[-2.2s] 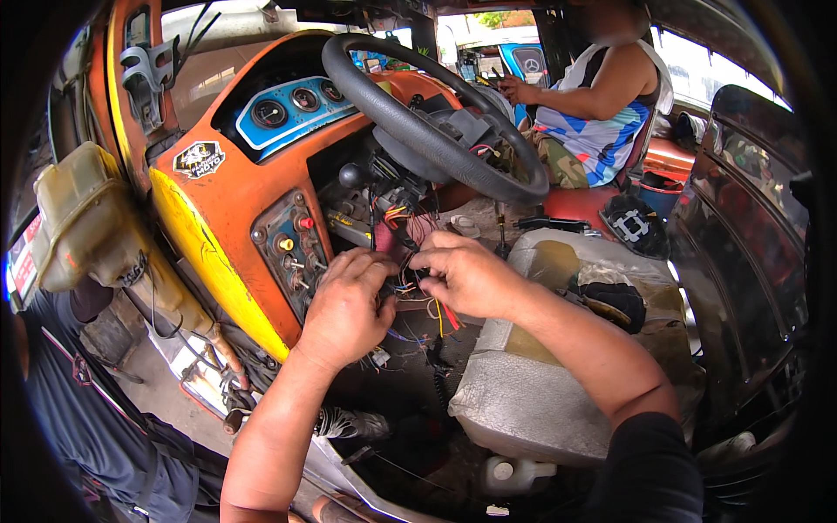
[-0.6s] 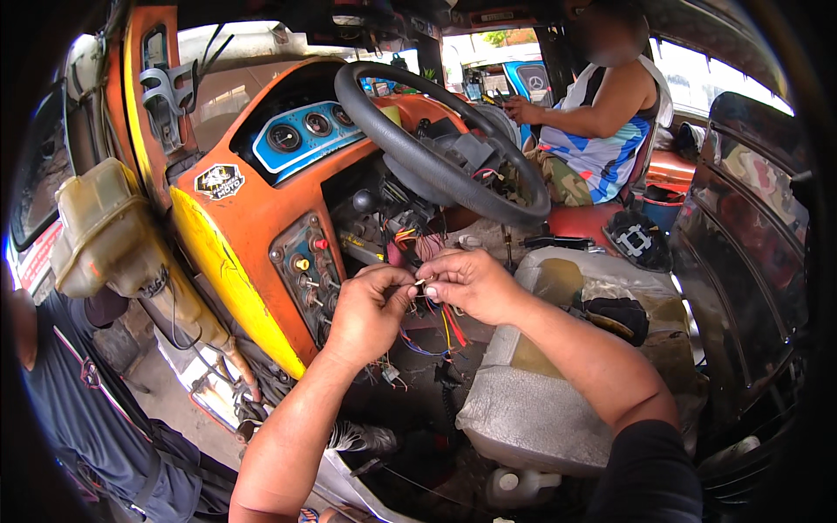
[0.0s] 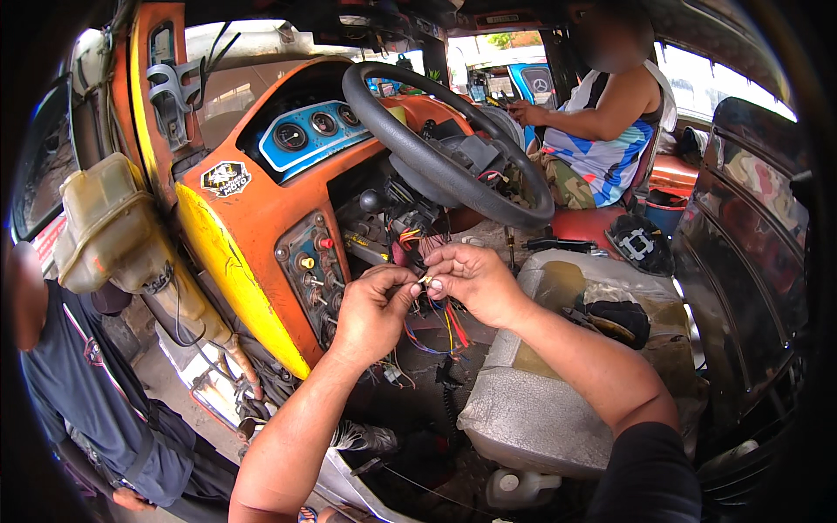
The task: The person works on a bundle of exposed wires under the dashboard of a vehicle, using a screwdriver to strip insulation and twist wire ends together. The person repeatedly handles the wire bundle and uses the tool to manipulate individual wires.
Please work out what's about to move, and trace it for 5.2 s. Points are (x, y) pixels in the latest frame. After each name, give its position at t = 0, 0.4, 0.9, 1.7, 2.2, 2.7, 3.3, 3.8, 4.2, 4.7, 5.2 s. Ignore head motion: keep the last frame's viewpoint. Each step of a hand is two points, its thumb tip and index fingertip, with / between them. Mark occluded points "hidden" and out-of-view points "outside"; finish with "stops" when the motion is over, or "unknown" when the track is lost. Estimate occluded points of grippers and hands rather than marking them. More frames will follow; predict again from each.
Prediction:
bundle of colored wires: (425, 310) (427, 308) (425, 308) (424, 308) (425, 304) (428, 295) (415, 305) stops
yellow and gray handled pliers: (600, 324) (600, 324) (600, 324) (600, 324) (600, 324) (590, 319) (449, 269) (429, 269) (436, 278) (444, 274) (440, 272)
left hand: (415, 289)/(412, 284) (421, 289)/(417, 282) (422, 289)/(418, 283) (424, 288)/(423, 283) (417, 281)/(417, 275) (406, 269)/(407, 268) (399, 274)/(401, 275) stops
right hand: (430, 282)/(425, 266) (430, 282)/(426, 268) (433, 278)/(428, 270) (433, 286)/(430, 279) (440, 292)/(425, 252) (587, 336)/(592, 314) (452, 296)/(470, 283) (434, 292)/(451, 281) (437, 302)/(449, 293) (449, 294)/(451, 279) (448, 292)/(446, 276)

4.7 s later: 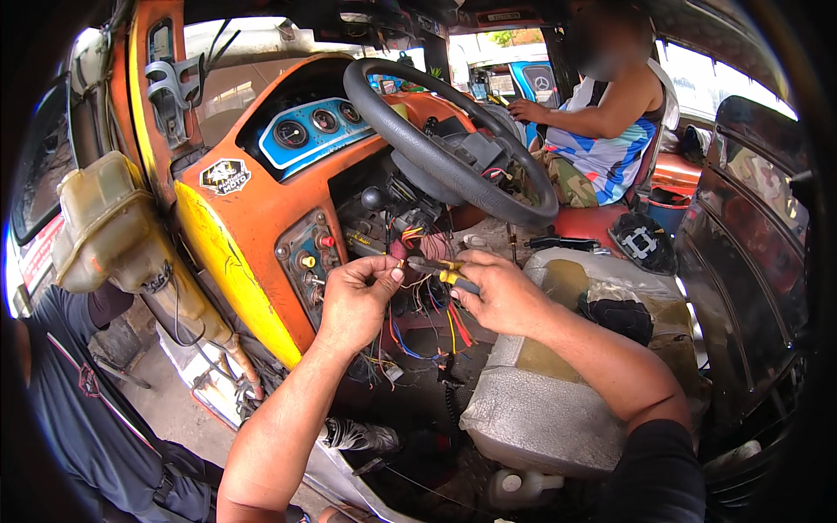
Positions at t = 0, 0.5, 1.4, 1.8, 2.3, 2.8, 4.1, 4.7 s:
bundle of colored wires: (416, 301) (417, 300) (418, 299) (418, 300) (415, 301) (414, 301) (352, 398) (387, 320)
yellow and gray handled pliers: (449, 273) (445, 271) (444, 269) (443, 272) (441, 279) (441, 282) (352, 369) (386, 313)
left hand: (400, 271)/(402, 274) (405, 275)/(410, 271) (405, 269)/(411, 266) (404, 273)/(412, 269) (399, 271)/(401, 271) (401, 271)/(403, 271) (331, 344)/(327, 336) (369, 289)/(366, 282)
right hand: (452, 293)/(454, 278) (452, 291)/(449, 275) (449, 293)/(447, 271) (449, 296)/(449, 273) (445, 303)/(454, 291) (444, 308)/(454, 295) (388, 357)/(393, 346) (420, 321)/(423, 315)

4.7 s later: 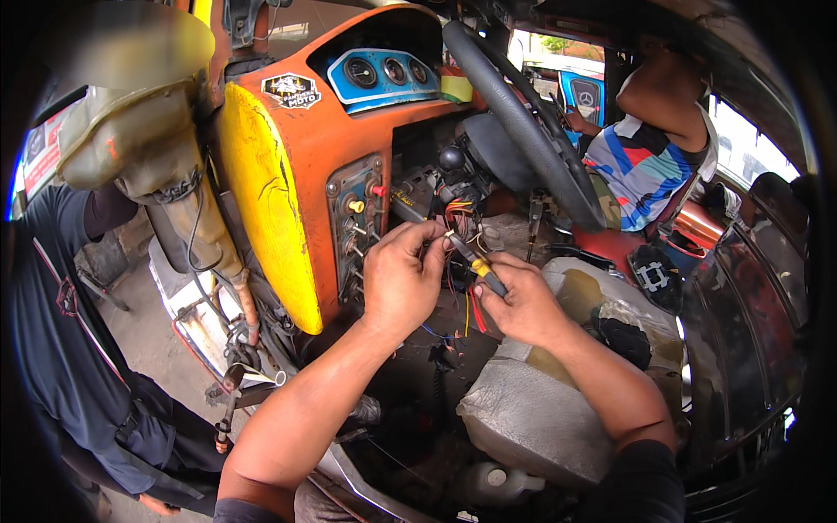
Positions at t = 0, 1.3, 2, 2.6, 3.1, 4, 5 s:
bundle of colored wires: (454, 278) (456, 280) (458, 281) (461, 281) (463, 280) (437, 282) (460, 288)
yellow and gray handled pliers: (480, 267) (476, 274) (480, 275) (478, 266) (487, 262) (565, 284) (461, 299)
left hand: (443, 241)/(440, 234) (438, 249)/(437, 243) (441, 250)/(438, 243) (446, 249)/(443, 242) (456, 243)/(451, 237) (293, 443)/(280, 422) (380, 376)/(374, 342)
right hand: (482, 288)/(484, 282) (471, 300)/(488, 313) (473, 296)/(489, 300) (472, 288)/(490, 300) (479, 281)/(496, 294) (554, 298)/(577, 297) (454, 319)/(458, 304)

